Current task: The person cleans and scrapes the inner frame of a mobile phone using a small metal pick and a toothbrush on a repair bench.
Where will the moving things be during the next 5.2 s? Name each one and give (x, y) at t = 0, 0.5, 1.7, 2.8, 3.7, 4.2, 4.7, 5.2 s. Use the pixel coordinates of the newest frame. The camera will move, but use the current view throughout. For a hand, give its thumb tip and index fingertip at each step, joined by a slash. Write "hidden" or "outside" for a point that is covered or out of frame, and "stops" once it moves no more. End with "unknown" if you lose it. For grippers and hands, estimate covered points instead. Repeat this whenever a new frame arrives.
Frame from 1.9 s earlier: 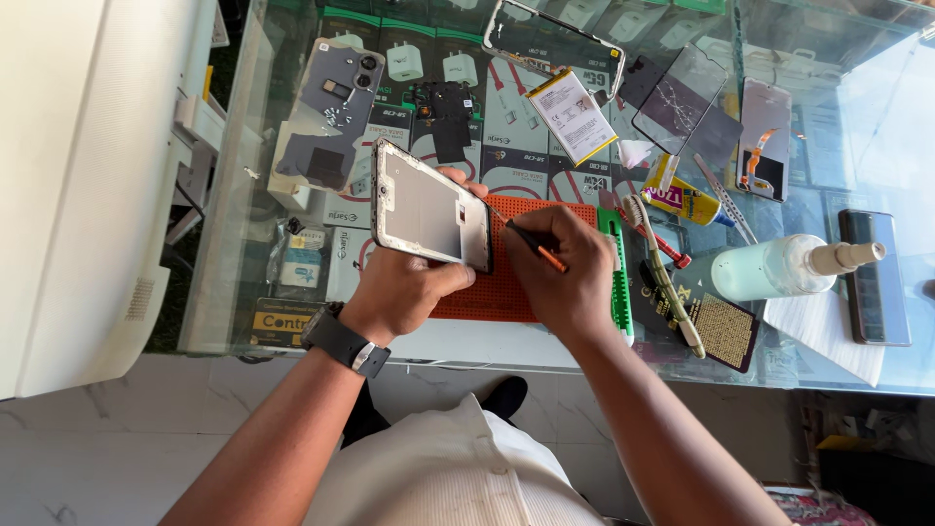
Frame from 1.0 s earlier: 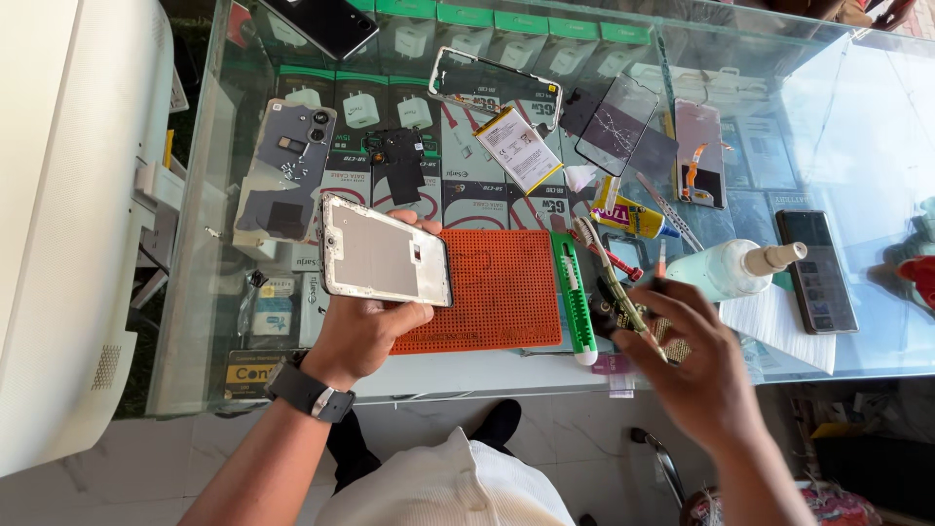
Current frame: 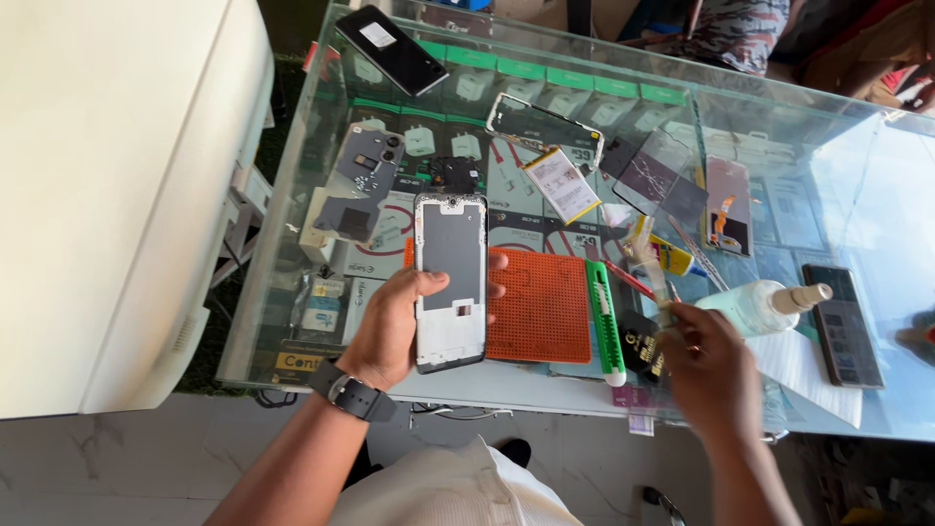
phone inner frame: (450, 282) (460, 281) (457, 264) (505, 299) (510, 301) (524, 318) (520, 311) (515, 304)
toothbrush: (665, 292) (568, 340) (555, 393) (563, 306) (545, 289) (553, 284) (563, 281) (554, 260)
left hand: (439, 273)/(479, 246) (400, 231)/(492, 226) (385, 238)/(471, 186) (451, 283)/(505, 258) (468, 281)/(514, 248) (472, 293)/(502, 253) (472, 291)/(505, 249) (465, 281)/(505, 240)
right hand: (667, 334)/(672, 309) (588, 348)/(558, 318) (560, 405)/(558, 396) (582, 331)/(559, 318) (553, 313)/(538, 304) (578, 304)/(566, 283) (595, 308)/(591, 294) (575, 284)/(578, 268)

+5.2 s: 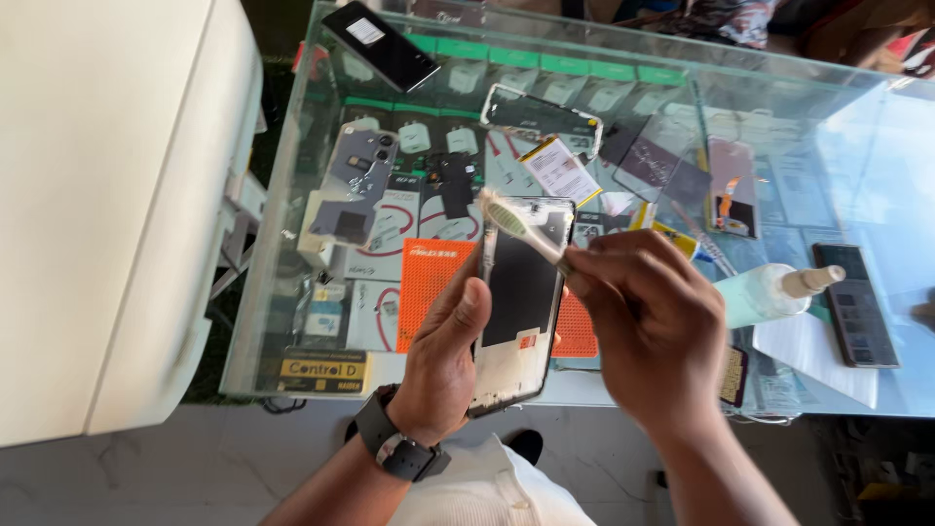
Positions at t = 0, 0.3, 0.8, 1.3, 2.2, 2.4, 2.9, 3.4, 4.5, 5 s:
phone inner frame: (520, 304) (518, 307) (524, 312) (520, 309) (517, 309) (516, 307) (506, 296) (498, 301) (500, 309) (513, 316)
toothbrush: (560, 257) (592, 240) (565, 271) (564, 290) (563, 282) (575, 253) (563, 245) (562, 330) hidden (581, 245)
left hand: (471, 280)/(511, 240) (467, 284)/(503, 241) (472, 289)/(503, 249) (473, 285)/(500, 240) (464, 281)/(503, 249) (460, 274)/(498, 242) (432, 254)/(508, 238) (435, 257)/(519, 262) (431, 271)/(511, 258) (452, 276)/(491, 249)
right hand: (581, 284)/(583, 267) (618, 273)/(606, 253) (595, 298)/(585, 284) (600, 307)/(592, 298) (598, 293)/(577, 286) (606, 265)/(594, 263) (594, 265)/(590, 258) (596, 345)/(581, 345) (611, 378)/(591, 366) (620, 247)/(602, 251)

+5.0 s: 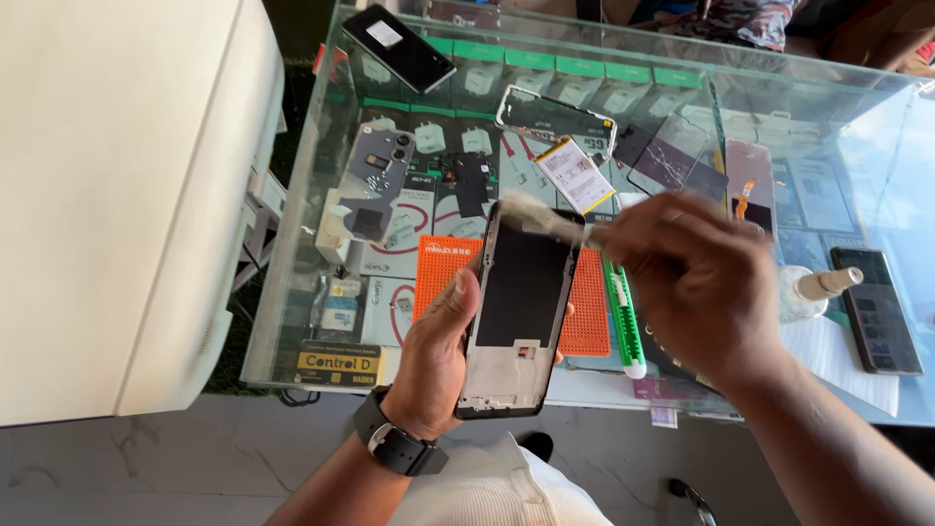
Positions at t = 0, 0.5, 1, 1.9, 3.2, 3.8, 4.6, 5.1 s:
phone inner frame: (520, 308) (502, 313) (495, 309) (507, 301) (506, 299) (511, 295) (501, 285) (502, 298)
toothbrush: (587, 237) (581, 233) (586, 249) (602, 236) (598, 238) (567, 250) stops
left hand: (460, 268)/(500, 243) (447, 280)/(500, 244) (439, 280)/(485, 250) (457, 282)/(498, 240) (462, 281)/(498, 229) (459, 272)/(503, 234) (448, 266)/(487, 223) (457, 274)/(493, 228)
right hand: (627, 238)/(608, 243) (608, 243)/(601, 234) (598, 261)/(593, 247) (610, 252)/(605, 232) (605, 251)/(599, 234) (579, 267)/(577, 255) (591, 272)/(579, 253) (581, 274)/(578, 251)

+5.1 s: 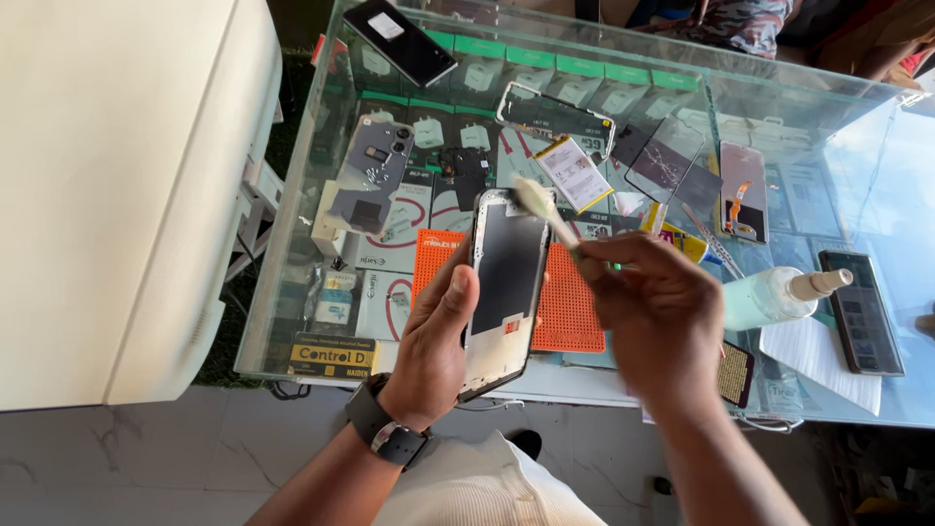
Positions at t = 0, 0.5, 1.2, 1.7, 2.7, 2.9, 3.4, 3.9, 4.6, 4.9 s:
phone inner frame: (504, 292) (505, 293) (496, 284) (484, 278) (455, 251) (453, 260) (478, 267) (463, 283) (436, 303) (431, 297)
toothbrush: (576, 250) (589, 245) (677, 232) (594, 418) (520, 397) (695, 294) (610, 322) (605, 252) stops
left hand: (461, 267)/(497, 222) (466, 272)/(505, 229) (429, 253)/(478, 222) (413, 242)/(491, 223) (370, 229)/(463, 199) (375, 229)/(464, 207) (404, 238)/(488, 212) (393, 249)/(481, 225) (393, 263)/(446, 242) (395, 259)/(433, 232)
right hand: (582, 271)/(580, 248) (595, 271)/(590, 248) (686, 260)/(690, 246) (619, 428)/(621, 431) (535, 405)/(526, 391) (713, 318)/(713, 311) (622, 362)/(614, 325) (616, 350)/(611, 330) (791, 335)/(776, 321) (832, 250)/(817, 233)

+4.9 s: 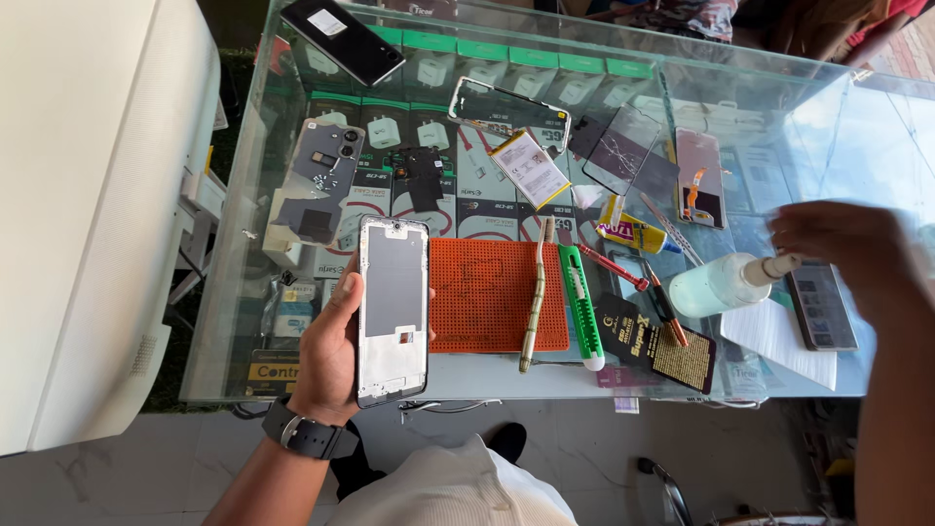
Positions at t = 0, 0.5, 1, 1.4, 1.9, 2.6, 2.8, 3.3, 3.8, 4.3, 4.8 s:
phone inner frame: (393, 310) (396, 311) (443, 346) (509, 419) (502, 422) stops
metal tweezers: (673, 231) (675, 238) (857, 394) (769, 380) (740, 361) (730, 359) (717, 350) (704, 343) (669, 316) (688, 333) (666, 324)
left hand: (350, 274)/(393, 241) (355, 277)/(399, 242) (393, 314)/(432, 238) (446, 386)/(517, 297) (442, 395)/(516, 300) (442, 397)/(516, 306) (442, 397)/(520, 311) (445, 391)/(522, 312) (443, 389)/(515, 313) (444, 410)/(516, 307) (449, 423)/(503, 302)
right hand: (801, 234)/(786, 218) (696, 249)/(700, 237) (848, 275)/(870, 246) (684, 319)/(736, 310) (681, 313)/(725, 311) (668, 321)/(712, 315) (669, 317)/(699, 307) (666, 318)/(682, 309) (668, 301)/(666, 298) (668, 308)/(677, 309) (675, 309)/(665, 305)

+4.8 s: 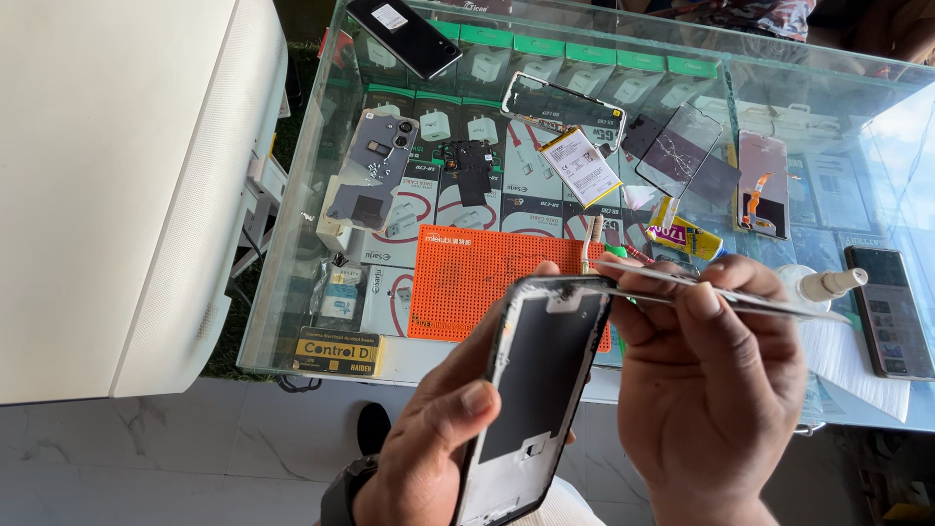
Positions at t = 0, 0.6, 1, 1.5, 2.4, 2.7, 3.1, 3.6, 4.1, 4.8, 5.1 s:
metal tweezers: (707, 291) (714, 292) (723, 296) (712, 287) (701, 284) (721, 296) (722, 296) (724, 293) (726, 293) (706, 287) (698, 290)
left hand: (481, 390)/(538, 285) (476, 392)/(541, 288) (479, 398)/(539, 290) (471, 389)/(535, 286) (461, 379)/(547, 297) (466, 393)/(536, 285) (466, 395)/(533, 286) (468, 390)/(534, 282) (469, 391)/(534, 284) (469, 396)/(544, 288) (469, 399)/(549, 301)
right hand: (716, 297)/(706, 293) (710, 297)/(701, 289) (712, 297)/(709, 302) (708, 289)/(695, 277) (715, 288)/(699, 275) (714, 294)/(698, 287) (713, 294)/(703, 293) (714, 292)/(703, 285) stops

